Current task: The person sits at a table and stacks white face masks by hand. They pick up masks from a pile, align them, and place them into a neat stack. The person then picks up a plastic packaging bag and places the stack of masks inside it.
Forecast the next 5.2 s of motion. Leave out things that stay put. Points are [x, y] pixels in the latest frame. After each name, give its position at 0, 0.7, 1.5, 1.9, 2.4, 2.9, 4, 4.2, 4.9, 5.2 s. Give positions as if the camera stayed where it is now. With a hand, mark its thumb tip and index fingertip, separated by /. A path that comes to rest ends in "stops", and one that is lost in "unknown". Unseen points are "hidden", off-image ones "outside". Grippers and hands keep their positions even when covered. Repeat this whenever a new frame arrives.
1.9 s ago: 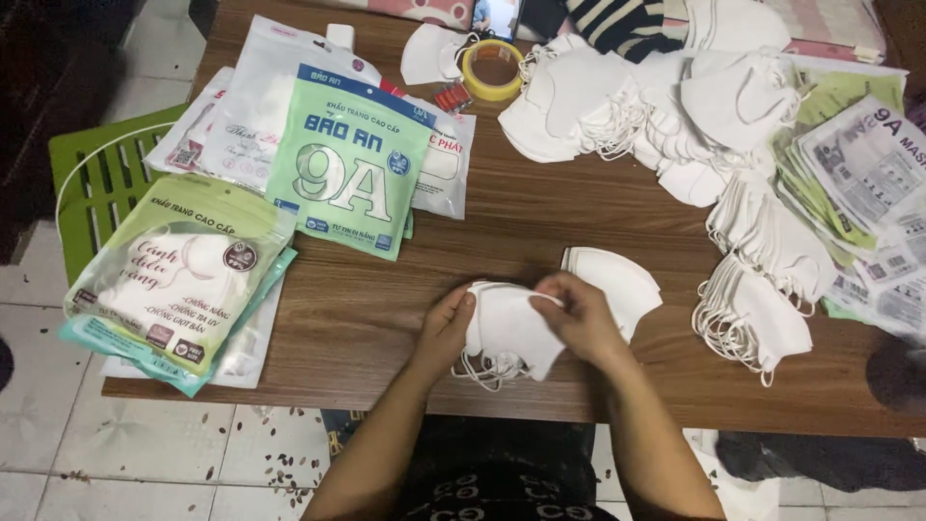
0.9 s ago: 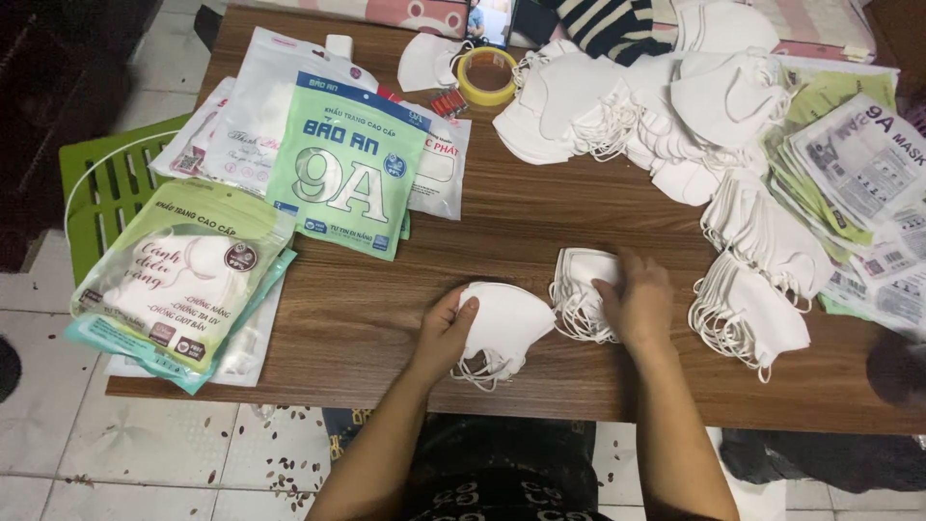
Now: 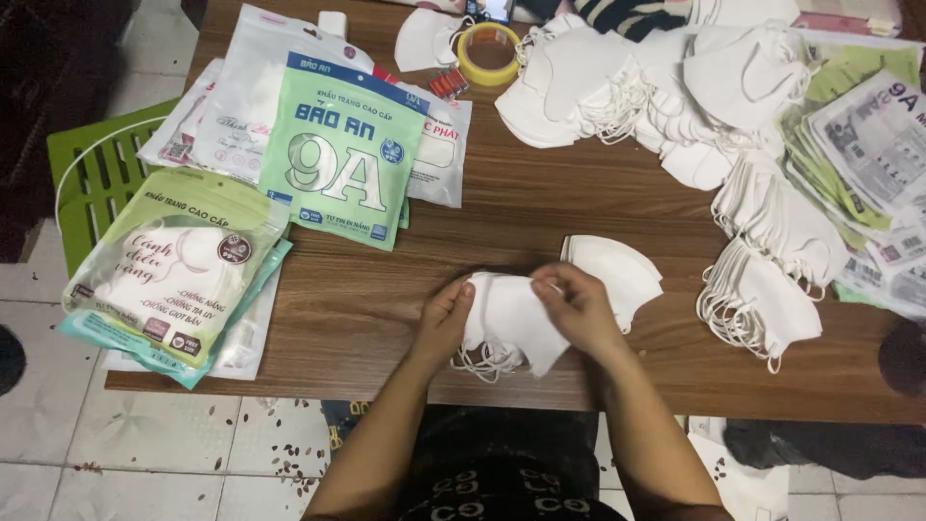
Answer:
white face mask: [615, 275] [615, 275] [546, 315] [505, 314] [513, 313] [511, 313] [509, 313] [509, 314] hidden hidden
white face mask: hidden hidden [609, 269] [609, 269] [609, 269] [597, 270] [590, 269] [590, 270] [540, 311] [496, 312]
right hand: [535, 288]/[533, 276] [602, 272]/[623, 255] [558, 291]/[560, 280] [512, 297]/[513, 289] [598, 271]/[623, 242] [598, 271]/[625, 255] [599, 268]/[619, 243] [596, 273]/[621, 257] [562, 300]/[562, 287] [510, 309]/[510, 296]

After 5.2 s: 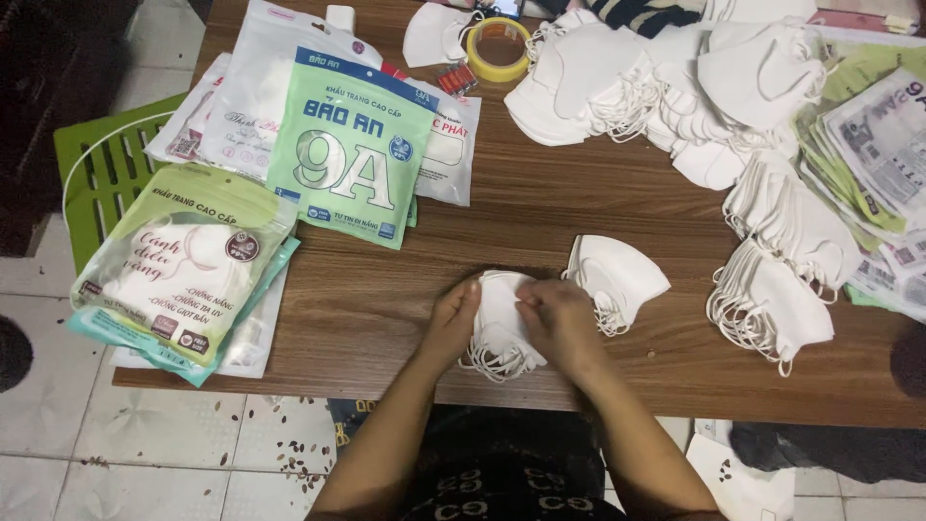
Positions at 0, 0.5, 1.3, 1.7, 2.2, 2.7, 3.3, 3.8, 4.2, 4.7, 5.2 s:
stack of white face masks: [502, 324] [514, 322] [501, 324] [510, 322] [515, 322] stops
white face mask: [621, 276] [621, 276] [550, 313] [517, 312] [526, 313] [529, 315] hidden hidden hidden hidden hidden
white face mask: hidden hidden [624, 271] [624, 271] [624, 271] [623, 272] [532, 318] [546, 315] [545, 315] hidden hidden
white face mask: hidden hidden hidden hidden hidden hidden [616, 274] [616, 274] [616, 274] [593, 298] [528, 322]
left hand: [472, 287]/[490, 280] [490, 292]/[494, 274] [484, 287]/[492, 271] [492, 297]/[493, 274] [489, 291]/[492, 270] [488, 296]/[484, 264] [495, 294]/[503, 288] stops
right hand: [519, 309]/[518, 296] [605, 269]/[630, 236] [566, 290]/[567, 276] [524, 290]/[528, 276] [604, 271]/[627, 240] [639, 268]/[649, 262] [522, 295]/[527, 280] [604, 275]/[636, 241] [605, 276]/[637, 243] [622, 279]/[629, 267] [539, 295]/[541, 282]

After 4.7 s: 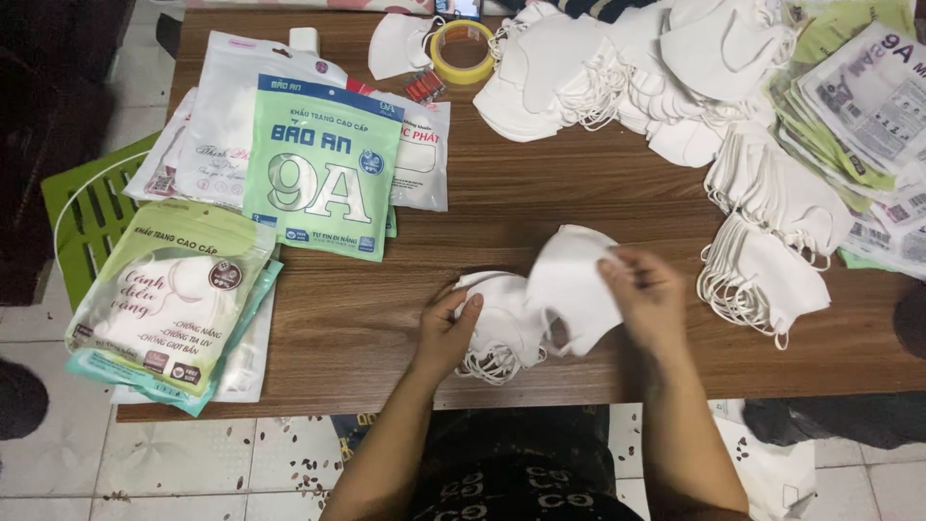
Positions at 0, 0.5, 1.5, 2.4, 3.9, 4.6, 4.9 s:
stack of white face masks: [502, 323] [506, 325] [512, 322] [505, 328] [461, 344] [467, 339] [473, 336]
white face mask: [573, 289] [509, 320] [517, 315] hidden hidden hidden hidden
white face mask: hidden [601, 263] [596, 264] [516, 318] hidden hidden hidden
white face mask: hidden hidden hidden [581, 268] [531, 321] [515, 318] [516, 317]
right hand: [603, 267]/[609, 254] [522, 291]/[523, 278] [629, 248]/[633, 241] [587, 261]/[609, 239] [551, 297]/[556, 284] [600, 264]/[630, 244] [612, 257]/[622, 258]

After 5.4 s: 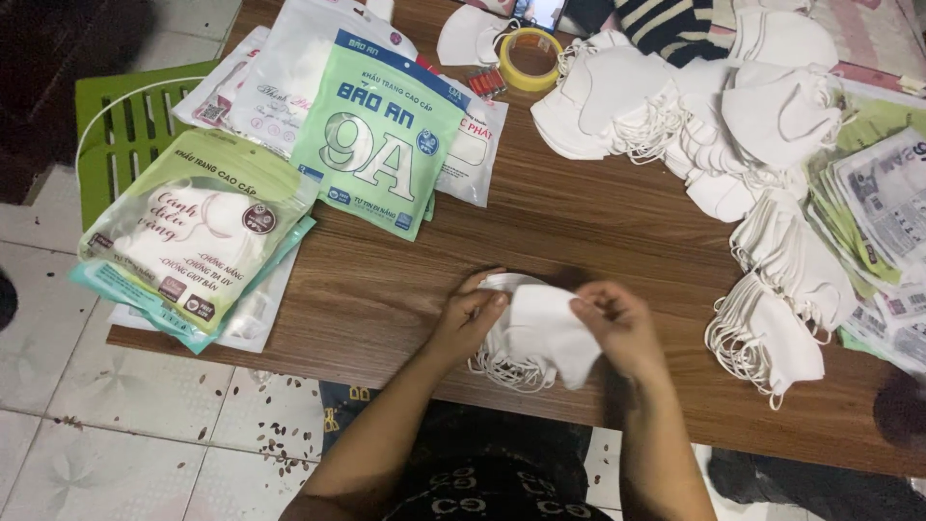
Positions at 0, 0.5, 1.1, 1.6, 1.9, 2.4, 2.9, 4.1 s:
stack of white face masks: [518, 336] [512, 326] [613, 299] [604, 308] stops
small stack of white face masks: hidden [452, 266] [502, 304] [521, 320] [522, 320] [510, 322] [514, 335] [520, 332]
white face mask: hidden hidden hidden [618, 292] [617, 293] [577, 335] [517, 335] [523, 329]
left hand: [503, 299]/[509, 304] [428, 261]/[435, 252] [459, 284]/[468, 283] [488, 294]/[501, 294] [492, 295]/[507, 296] stops
right hand: [574, 308]/[577, 297] [550, 305]/[555, 305] [583, 309]/[588, 290] [620, 297]/[642, 279] [626, 295]/[639, 290] [592, 318]/[606, 296] [519, 318]/[528, 296] [627, 298]/[638, 286]

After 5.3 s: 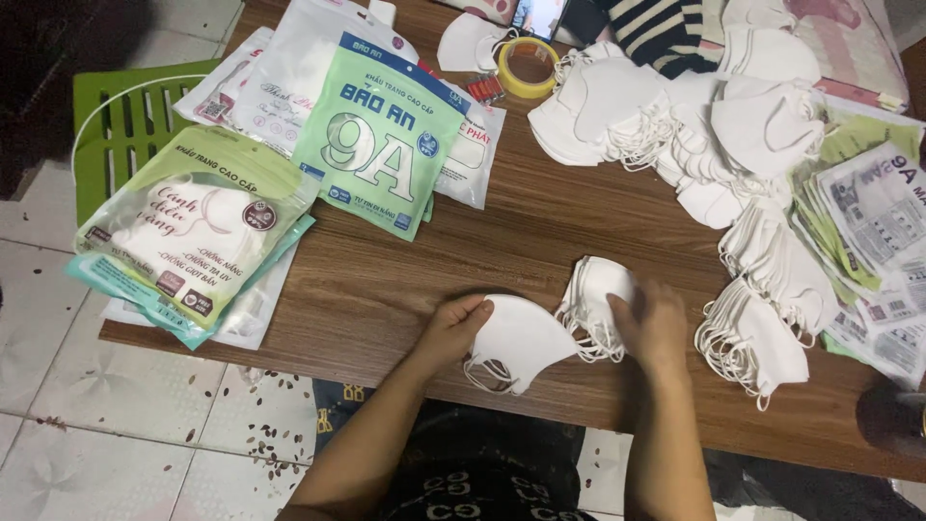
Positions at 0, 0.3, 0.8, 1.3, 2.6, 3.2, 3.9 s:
white face mask: [606, 294] [606, 294] [606, 295] [591, 323] [524, 339] hidden hidden
white face mask: hidden hidden hidden hidden [606, 292] [555, 342] [511, 340]
right hand: [607, 298]/[635, 289] [611, 296]/[639, 276] [626, 290]/[642, 299] [618, 294]/[623, 286] [604, 295]/[633, 275] [553, 330]/[561, 311] [514, 332]/[527, 318]

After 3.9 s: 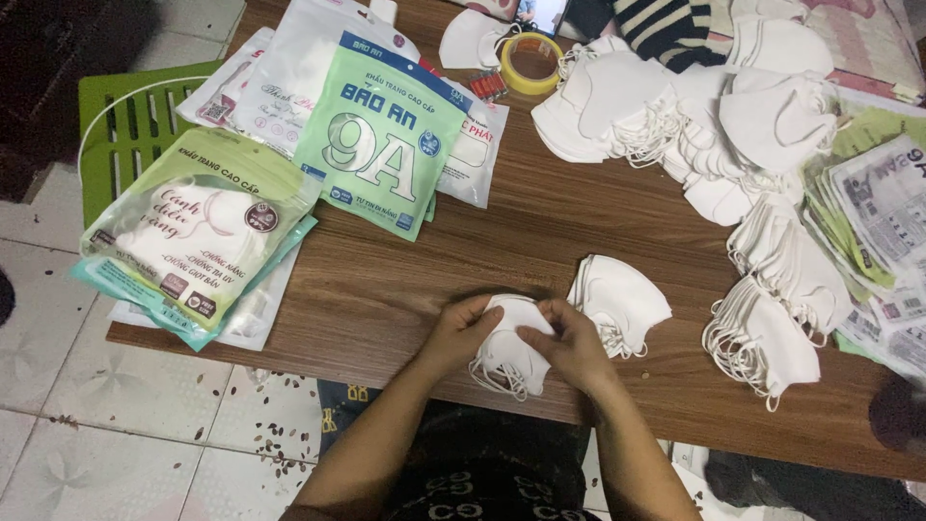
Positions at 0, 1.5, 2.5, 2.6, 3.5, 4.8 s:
white face mask: [625, 298] [534, 341] [530, 338] [530, 338] [529, 338] hidden
white face mask: hidden [614, 293] [614, 293] [614, 293] [608, 295] [534, 340]
right hand: [518, 331]/[531, 317] [553, 321]/[556, 312] [610, 294]/[637, 276] [612, 296]/[637, 282] [621, 294]/[642, 292] [560, 312]/[561, 309]

